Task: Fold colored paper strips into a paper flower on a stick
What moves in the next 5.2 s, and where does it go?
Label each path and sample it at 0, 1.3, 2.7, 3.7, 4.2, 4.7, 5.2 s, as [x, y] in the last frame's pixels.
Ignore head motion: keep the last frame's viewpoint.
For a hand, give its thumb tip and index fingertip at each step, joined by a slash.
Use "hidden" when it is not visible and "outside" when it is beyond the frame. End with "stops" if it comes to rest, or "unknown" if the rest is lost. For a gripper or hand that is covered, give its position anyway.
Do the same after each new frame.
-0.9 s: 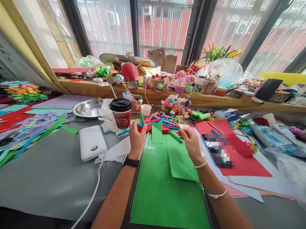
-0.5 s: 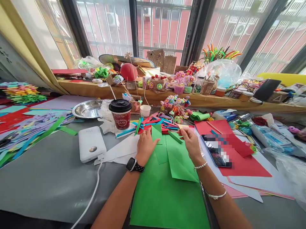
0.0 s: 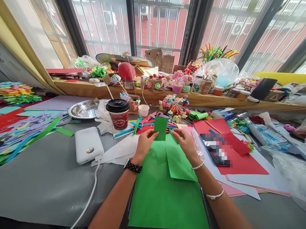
small green paper rectangle: [161, 128] [160, 133] [173, 146] [172, 148] [170, 144] [164, 135] [164, 135]
left hand: [159, 133]/[159, 133] [161, 132]/[162, 133] [175, 146]/[170, 151] [173, 147]/[171, 153] [172, 145]/[170, 146] [165, 136]/[164, 136] [166, 137]/[164, 137]
right hand: [173, 133]/[172, 131] [166, 145]/[160, 135] [172, 135]/[173, 140] [172, 134]/[171, 138] [172, 134]/[171, 136] [166, 140]/[168, 145] [166, 140]/[168, 146]

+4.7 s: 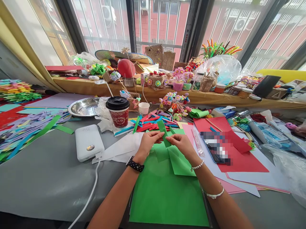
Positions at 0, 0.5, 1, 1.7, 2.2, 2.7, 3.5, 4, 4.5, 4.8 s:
small green paper rectangle: [164, 133] [164, 133] [163, 133] [169, 140] [169, 143] [170, 146] [171, 146] [172, 142] [169, 140] [164, 133]
left hand: [165, 134]/[165, 134] [166, 135]/[165, 135] [165, 134]/[164, 135] [171, 140]/[169, 143] [167, 136]/[165, 136] [169, 139]/[167, 139] [166, 134]/[166, 135] [168, 136]/[167, 134] [165, 134]/[164, 133] [157, 127]/[156, 127]
right hand: [166, 138]/[168, 143] [167, 138]/[168, 143] [166, 139]/[167, 142] [171, 133]/[171, 135] [169, 136]/[169, 137] [171, 134]/[171, 136] [171, 135]/[169, 135] [171, 135]/[168, 135] [170, 136]/[167, 136] [172, 134]/[171, 135]

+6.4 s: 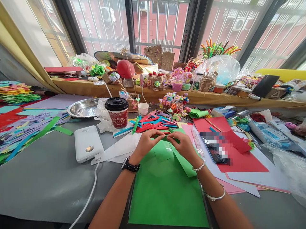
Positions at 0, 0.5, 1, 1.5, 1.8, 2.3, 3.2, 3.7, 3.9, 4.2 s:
small green paper rectangle: [165, 138] [163, 136] [165, 139] [167, 135] [168, 134] [165, 136] [166, 132] [163, 131] [164, 133] [166, 136]
left hand: [165, 137]/[165, 136] [158, 135]/[159, 135] [163, 138]/[165, 138] [161, 137]/[162, 137] [158, 135]/[159, 135] [161, 135]/[162, 131] [156, 133]/[158, 132] [149, 130]/[150, 130] [153, 129]/[152, 122] [163, 137]/[165, 136]
right hand: [168, 138]/[165, 139] [171, 137]/[169, 137] [167, 139]/[165, 139] [177, 133]/[174, 134] [178, 132]/[176, 134] [170, 136]/[167, 136] [177, 131]/[174, 132] [176, 132]/[173, 133] [173, 134]/[170, 134] [170, 137]/[167, 136]

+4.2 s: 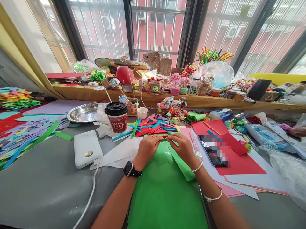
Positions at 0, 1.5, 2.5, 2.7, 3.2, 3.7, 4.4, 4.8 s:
small green paper rectangle: [164, 139] [165, 143] [165, 149] [165, 149] [165, 150] [165, 152] stops
left hand: [162, 141]/[164, 139] [168, 143]/[166, 133] [163, 137]/[156, 145] [163, 137]/[156, 144] [164, 138]/[155, 145] [166, 140]/[157, 146] [169, 144]/[165, 149] [168, 143]/[166, 146]
right hand: [168, 140]/[166, 140] [169, 138]/[170, 140] [170, 141]/[163, 138] [169, 141]/[163, 138] [170, 138]/[167, 138] [168, 140]/[169, 142] [168, 140]/[169, 142] [167, 139]/[170, 146]

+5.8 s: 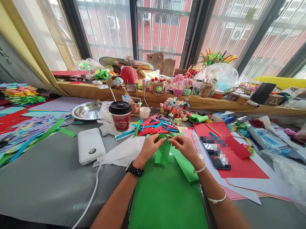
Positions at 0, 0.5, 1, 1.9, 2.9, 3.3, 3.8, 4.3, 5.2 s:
small green paper rectangle: [163, 149] [162, 152] [166, 134] [165, 130] [168, 130] [169, 130] [168, 130] [164, 130] [160, 131]
left hand: [166, 139]/[158, 144] [168, 142]/[162, 147] [162, 134]/[159, 131] [167, 139]/[166, 140] [166, 138]/[162, 132] [168, 140]/[163, 134] [170, 143]/[164, 134] [171, 143]/[166, 135] [167, 140]/[161, 135]
right hand: [170, 140]/[171, 144] [170, 142]/[171, 145] [177, 134]/[177, 137] [172, 137]/[171, 142] [171, 140]/[168, 140] [171, 138]/[171, 140] [170, 139]/[170, 136] [171, 138]/[170, 142] [169, 141]/[167, 145]

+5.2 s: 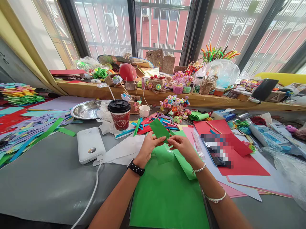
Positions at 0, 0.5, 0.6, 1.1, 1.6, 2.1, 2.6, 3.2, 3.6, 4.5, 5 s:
small green paper rectangle: [160, 130] [160, 130] [160, 130] [162, 130] [161, 130] [159, 131] [171, 140] [169, 146] [167, 147] stops
left hand: [167, 138]/[160, 133] [167, 138]/[161, 132] [167, 138]/[161, 132] [169, 139]/[164, 131] [169, 140]/[163, 133] [166, 138]/[161, 133] [174, 150]/[171, 137] [168, 138]/[168, 140] [164, 134]/[167, 137] [164, 136]/[165, 135] [164, 135]/[165, 135]
right hand: [168, 140]/[167, 143] [167, 142]/[167, 146] [167, 142]/[168, 146] [170, 137]/[173, 145] [167, 142]/[171, 148] [167, 142]/[168, 145] [175, 134]/[174, 133] [172, 137]/[170, 135] [172, 139]/[165, 137] [173, 138]/[167, 135] [170, 142]/[164, 139]

